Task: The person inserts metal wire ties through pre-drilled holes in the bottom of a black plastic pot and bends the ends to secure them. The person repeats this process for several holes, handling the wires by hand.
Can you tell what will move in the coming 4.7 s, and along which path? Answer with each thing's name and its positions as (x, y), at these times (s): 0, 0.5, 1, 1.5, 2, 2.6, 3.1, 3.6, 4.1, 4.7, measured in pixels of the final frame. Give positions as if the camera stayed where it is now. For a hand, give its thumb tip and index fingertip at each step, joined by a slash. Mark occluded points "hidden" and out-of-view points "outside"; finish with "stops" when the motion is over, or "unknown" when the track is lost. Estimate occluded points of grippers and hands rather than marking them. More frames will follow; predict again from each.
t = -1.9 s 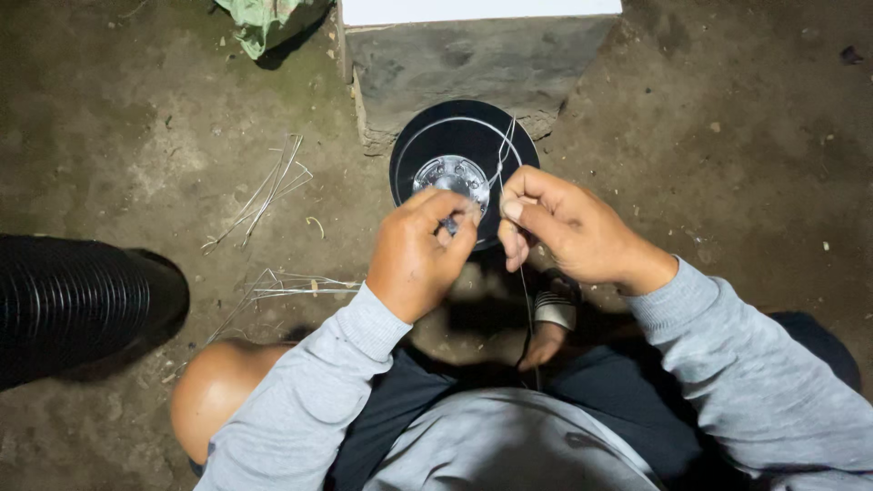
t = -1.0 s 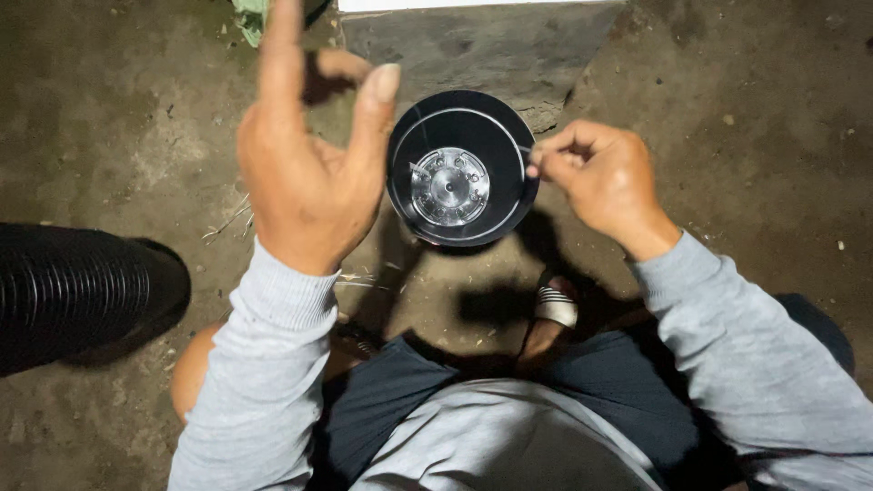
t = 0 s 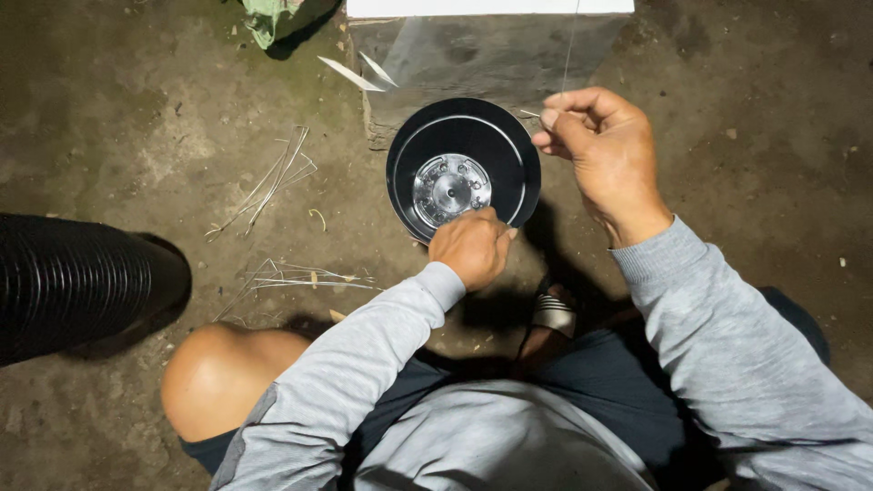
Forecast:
black plastic pot: (462, 169) (443, 144) (416, 148) (403, 149) (401, 151) (395, 156) (380, 150) (380, 154) (405, 148) (410, 152)
three-strand metal wire hanger: (567, 61) (558, 40) (487, 16) (475, 23) (476, 25) (481, 25) (413, 93) (377, 110) (431, 130) (397, 145)
left hand: (511, 233)/(502, 241) (495, 209)/(501, 191) (440, 174)/(447, 155) (440, 178)/(444, 160) (440, 180)/(446, 159) (444, 179)/(448, 153) (464, 184)/(452, 148) (469, 189)/(466, 183) (478, 209)/(473, 199) (485, 211)/(477, 206)
right hand: (552, 115)/(552, 104) (547, 121)/(548, 112) (508, 138)/(509, 128) (506, 140)/(506, 132) (506, 140)/(507, 133) (509, 142)/(506, 136) (478, 170)/(489, 163) (490, 203)/(492, 150) (490, 209)/(503, 186) (487, 213)/(502, 199)

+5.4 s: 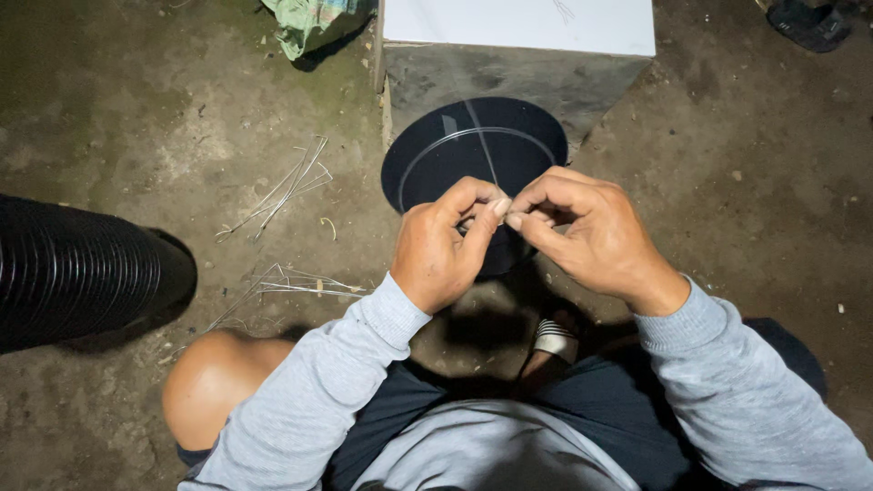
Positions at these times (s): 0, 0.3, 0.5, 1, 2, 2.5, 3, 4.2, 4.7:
black plastic pot: (475, 172) (471, 171) (472, 168) (474, 168) (486, 184) (498, 191) (500, 176) (494, 194) (494, 195)
three-strand metal wire hanger: (482, 139) (490, 114) (501, 114) (506, 124) (465, 91) (465, 101) (487, 116) (541, 95) (535, 96)
left hand: (501, 204)/(497, 200) (501, 198)/(496, 197) (504, 199)/(500, 195) (507, 202)/(506, 193) (437, 196)/(430, 200) (462, 204)/(463, 204) (490, 202)/(490, 201) (484, 205)/(487, 188) (490, 204)/(488, 188)
right hand: (515, 222)/(518, 214) (519, 228)/(519, 224) (506, 226)/(519, 222) (516, 239)/(512, 218) (568, 181)/(579, 181) (605, 120)/(609, 114) (483, 272)/(479, 272) (535, 201)/(540, 199) (531, 199)/(541, 196)

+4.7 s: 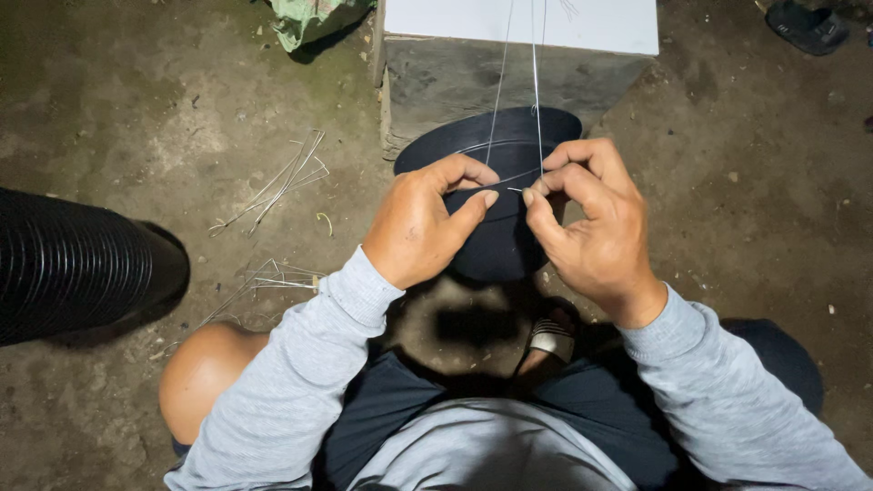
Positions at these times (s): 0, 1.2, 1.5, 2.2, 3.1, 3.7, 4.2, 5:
black plastic pot: (494, 188) (488, 178) (493, 172) (494, 176) (482, 168) (487, 167) (492, 168) (470, 169)
three-strand metal wire hanger: (536, 89) (511, 97) (534, 99) (513, 104) (496, 107) (522, 96) (515, 93) (349, 86)
left hand: (489, 197)/(487, 181) (515, 207)/(514, 200) (515, 217)/(514, 212) (524, 218)/(508, 169) (505, 183)/(501, 182) (515, 198)/(518, 181) (514, 200)/(515, 191) (361, 73)/(350, 60)
right hand: (531, 193)/(541, 190) (523, 219)/(533, 198) (529, 222)/(540, 208) (538, 217)/(534, 202) (530, 218)/(535, 212) (515, 205)/(528, 195) (517, 236)/(525, 220) (476, 276)/(463, 259)

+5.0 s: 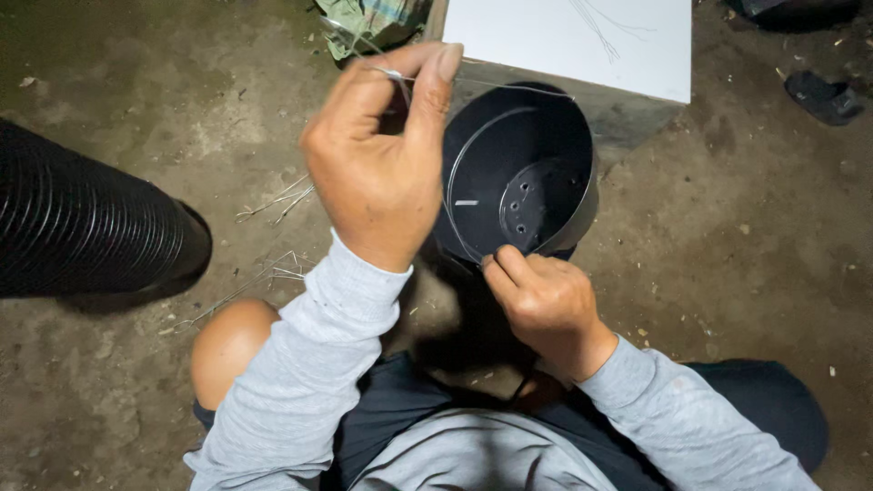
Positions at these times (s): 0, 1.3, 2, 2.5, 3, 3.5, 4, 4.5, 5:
black plastic pot: (518, 175) (153, 486) outside outside stops
three-strand metal wire hanger: (430, 82) (20, 422) hidden hidden hidden hidden hidden hidden hidden
three-strand metal wire hanger: hidden hidden hidden hidden hidden (284, 272) (318, 281) (329, 275) (363, 230)
left hand: (444, 71)/(434, 60) outside/(51, 215) outside outside outside outside outside/(3, 240) (123, 154)/(112, 183) (348, 264)/(344, 208)
right hand: (500, 281)/(490, 263) (502, 347)/(450, 336) (117, 170)/(78, 165) outside unknown

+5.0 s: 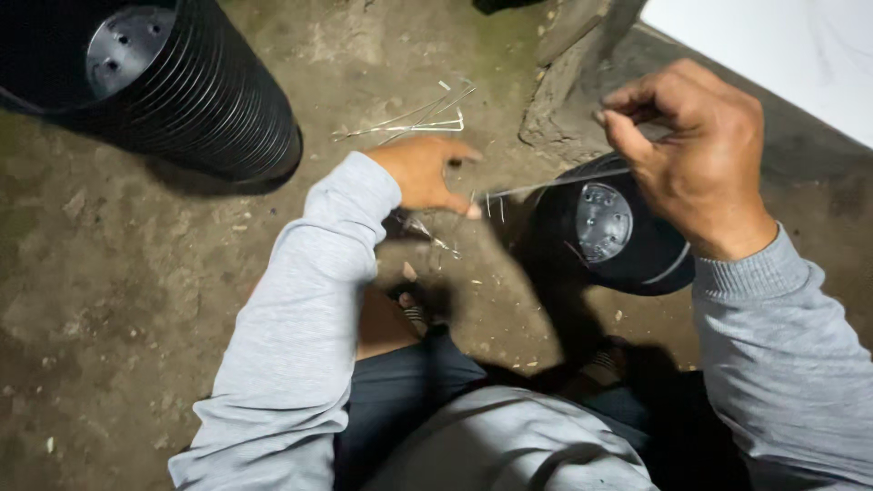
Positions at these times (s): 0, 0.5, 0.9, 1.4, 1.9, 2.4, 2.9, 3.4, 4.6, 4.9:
three-strand metal wire hanger: (546, 184) (639, 139) (525, 101) (514, 66) (472, 16) (512, 30) (490, 62) (425, 33) (540, 135) (616, 183)
thin bent metal wire: (539, 188) (636, 146) (586, 60) (546, 192) outside outside (770, 27) stops
left hand: (473, 215)/(477, 155) (481, 203)/(495, 137) (494, 143)/(505, 145) (493, 107)/(505, 111) (469, 68)/(480, 74) (499, 80)/(515, 87) (488, 66)/(508, 66) (426, 16)/(451, 31) (518, 67)/(537, 86) (581, 142)/(570, 135)
right hand: (616, 115)/(622, 114) (731, 52)/(743, 57) (687, 85)/(705, 68) (525, 186)/(509, 189) (682, 48)/(669, 53) (691, 21)/outside (486, 179)/(469, 172) (537, 203)/(534, 214) (571, 189)/(581, 179) (673, 111)/(664, 125)

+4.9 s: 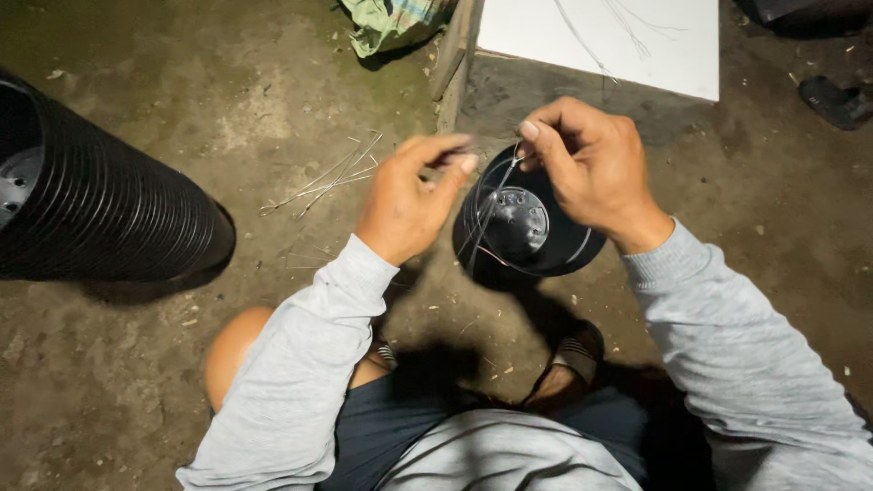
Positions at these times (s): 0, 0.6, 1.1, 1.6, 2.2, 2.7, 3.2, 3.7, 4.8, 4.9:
three-strand metal wire hanger: (498, 194) (496, 208) (495, 231) (510, 232) (515, 241) (507, 235) (505, 239) (509, 221) (739, 171) (773, 169)
left hand: (467, 166)/(461, 162) (497, 174)/(501, 168) (511, 192)/(514, 171) (508, 195)/(513, 166) (506, 198)/(515, 173) (509, 202)/(512, 179) (499, 195)/(513, 188) (499, 169)/(518, 152) (586, 251)/(598, 232) (582, 280)/(584, 252)
right hand: (528, 125)/(529, 137) (519, 203)/(509, 202) (521, 219)/(516, 219) (531, 218)/(520, 217) (536, 220)/(529, 220) (527, 220)/(518, 214) (546, 212)/(533, 209) (557, 198)/(550, 190) (628, 241)/(632, 232) (649, 227)/(654, 217)

